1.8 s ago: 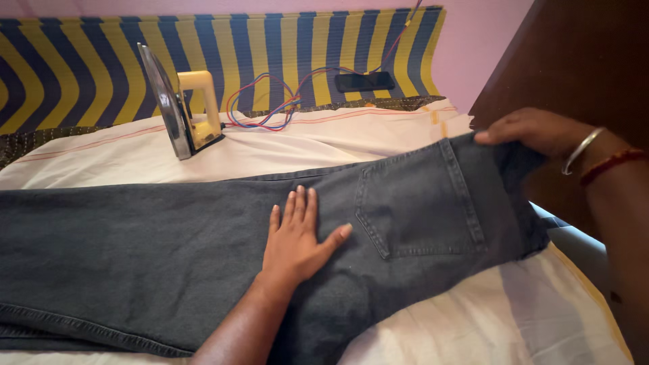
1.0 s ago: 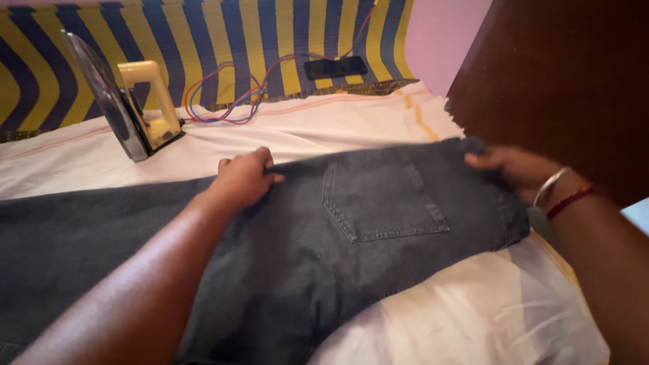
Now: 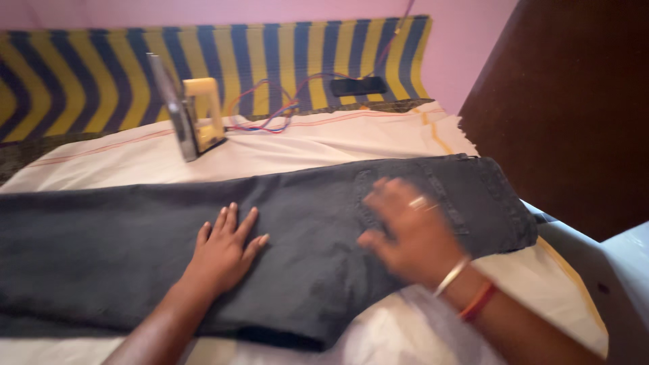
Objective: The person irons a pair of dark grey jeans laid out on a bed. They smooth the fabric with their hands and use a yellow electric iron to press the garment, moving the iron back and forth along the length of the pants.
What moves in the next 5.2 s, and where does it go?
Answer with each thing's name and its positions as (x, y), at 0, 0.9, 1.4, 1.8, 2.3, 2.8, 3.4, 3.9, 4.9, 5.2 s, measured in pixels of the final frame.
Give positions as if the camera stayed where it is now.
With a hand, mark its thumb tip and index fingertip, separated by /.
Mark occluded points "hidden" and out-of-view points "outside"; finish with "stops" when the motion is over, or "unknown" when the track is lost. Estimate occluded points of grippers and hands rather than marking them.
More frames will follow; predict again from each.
dark grey jeans: (259, 248) (261, 247) (251, 245) (266, 243) (245, 236) (247, 245) (242, 257) (214, 254) (186, 259) (174, 262)
left hand: (262, 241)/(253, 209) (47, 262)/(25, 289) (18, 272)/outside outside outside outside outside outside outside outside
right hand: (366, 240)/(373, 202) (223, 324)/(232, 312) (201, 329)/(215, 319) (197, 326)/(215, 318) (209, 291)/(209, 293) (200, 328)/(196, 327) (158, 228)/(169, 223) (112, 217)/(132, 207) (95, 203)/(129, 194) (92, 206)/(108, 200)

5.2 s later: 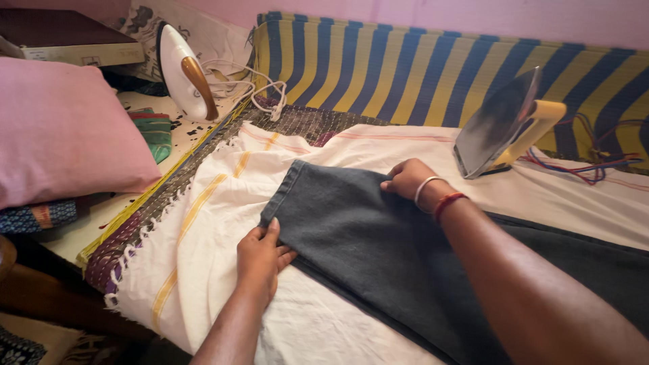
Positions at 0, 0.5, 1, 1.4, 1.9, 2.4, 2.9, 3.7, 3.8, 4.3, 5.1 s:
dark grey jeans: (456, 279) (458, 278) (435, 247) (446, 250) (520, 289) outside outside (618, 330) (615, 321) (599, 322) (643, 323)
left hand: (275, 220)/(283, 228) (279, 225)/(280, 223) (265, 223)/(262, 221) (274, 232)/(249, 207) (282, 226)/(260, 209) (297, 223)/(271, 207) (330, 225)/(314, 191) (437, 260)/(386, 218) (437, 262)/(385, 219) (389, 235)/(336, 203) (395, 250)/(366, 210)
right hand: (382, 183)/(388, 180) (343, 186)/(355, 171) (328, 174)/(335, 167) (287, 210)/(295, 179) (384, 266)/(392, 239) outside outside (589, 242)/(603, 233) (600, 232)/(613, 225) (603, 233)/(612, 230) (506, 314)/(518, 243)

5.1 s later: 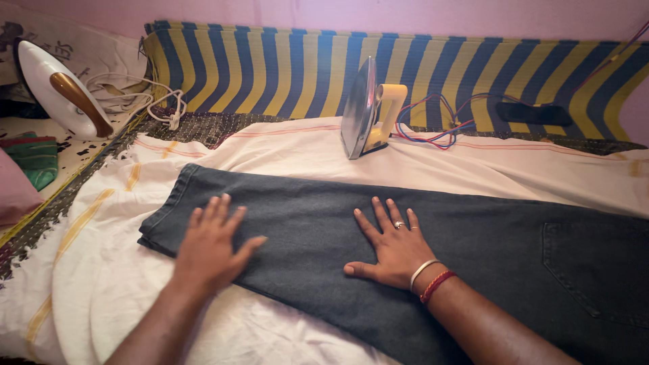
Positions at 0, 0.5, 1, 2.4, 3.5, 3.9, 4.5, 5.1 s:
dark grey jeans: (436, 253) (430, 257) (431, 260) (434, 259) (474, 296) (452, 298) (430, 270) (409, 260)
left hand: (257, 235)/(234, 205) (229, 225)/(191, 208) (156, 220)/(128, 218) (267, 219)/(225, 203) (385, 354)/(392, 346) (382, 364)/(382, 355) (363, 313)/(332, 304) (430, 350)/(404, 352)
right hand: (346, 270)/(359, 211) (345, 259)/(375, 214) (344, 260)/(373, 215) (387, 364)/(389, 298) outside outside (469, 259)/(468, 253) (524, 212)/(534, 202)

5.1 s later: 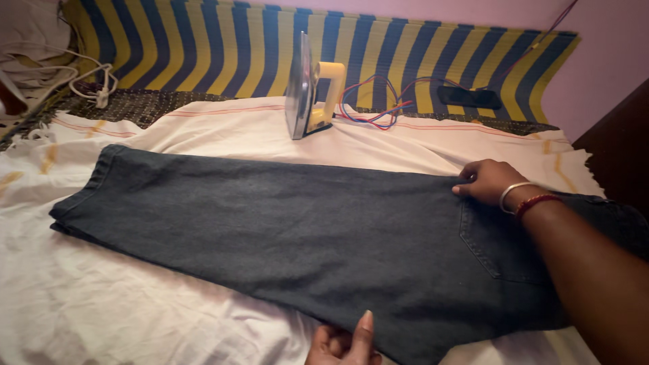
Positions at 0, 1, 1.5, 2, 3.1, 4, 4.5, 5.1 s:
dark grey jeans: (350, 238) (358, 241) (366, 239) (365, 234) (365, 232) (361, 235) (365, 246) (362, 234)
left hand: (363, 320)/(342, 325) (361, 313)/(347, 306) (276, 288)/(267, 277) (214, 254)/(211, 257) (129, 228)/(134, 216) (221, 227)/(204, 197) (252, 270)/(226, 224) (282, 241)/(249, 198)
right hand: (454, 189)/(464, 179) (349, 297)/(342, 248) (348, 295)/(345, 245) (348, 293)/(342, 244) (345, 291)/(338, 242) (343, 298)/(344, 241) (312, 360)/(308, 295) (311, 234)/(319, 197)

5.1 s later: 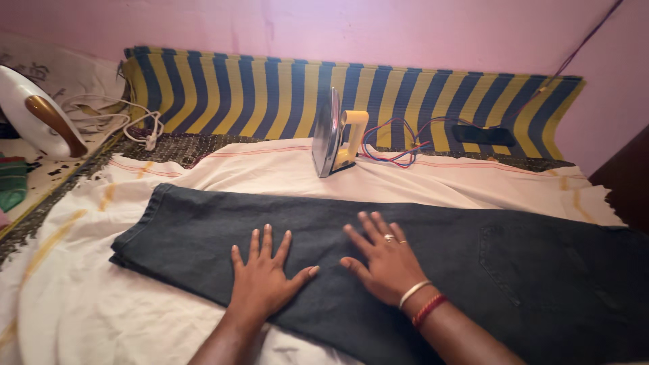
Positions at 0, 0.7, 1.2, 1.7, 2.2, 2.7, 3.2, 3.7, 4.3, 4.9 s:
dark grey jeans: (390, 264) (384, 268) (373, 270) (372, 274) (371, 274) (370, 276) (373, 261) (382, 267) (389, 264) (374, 260)
left hand: (317, 269)/(286, 229) (212, 227)/(173, 208) (237, 227)/(207, 197) (204, 226)/(174, 209) (205, 223)/(173, 205) (197, 234)/(159, 209) (255, 234)/(228, 214) (279, 252)/(249, 225) (395, 312)/(365, 257) (371, 296)/(346, 247)
right hand: (344, 263)/(350, 228) (344, 264)/(366, 218) (343, 265)/(363, 221) unknown

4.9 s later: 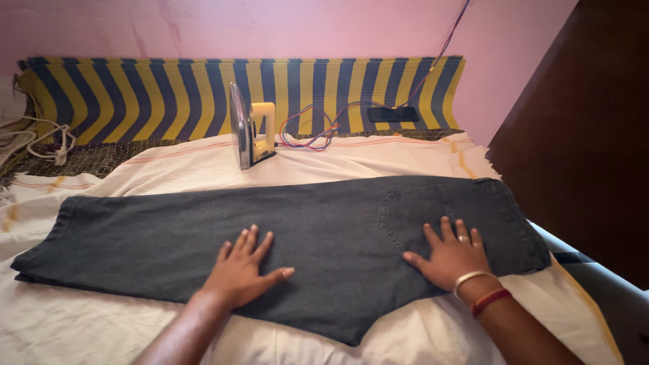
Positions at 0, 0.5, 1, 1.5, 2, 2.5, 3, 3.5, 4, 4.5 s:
yellow electric iron: (250, 128) (250, 128) (262, 133) (234, 147) (306, 250) (334, 301) (318, 303) (304, 303) (286, 312) (276, 322)
left hand: (288, 273)/(267, 233) (182, 221)/(158, 196) (189, 228)/(142, 201) (182, 226)/(140, 204) (180, 221)/(153, 203) (243, 259)/(212, 232) (245, 256)/(215, 231) (222, 248)/(217, 233) (221, 253)/(212, 233) (220, 253)/(214, 235)
right hand: (406, 253)/(426, 224) (309, 215)/(324, 186) (278, 142)/(290, 120) (249, 136)/(249, 123) (320, 232)/(325, 215) (331, 271)/(338, 264) (315, 271)/(321, 271) (296, 267)/(304, 263) (285, 285)/(292, 276) (275, 301)/(280, 290)

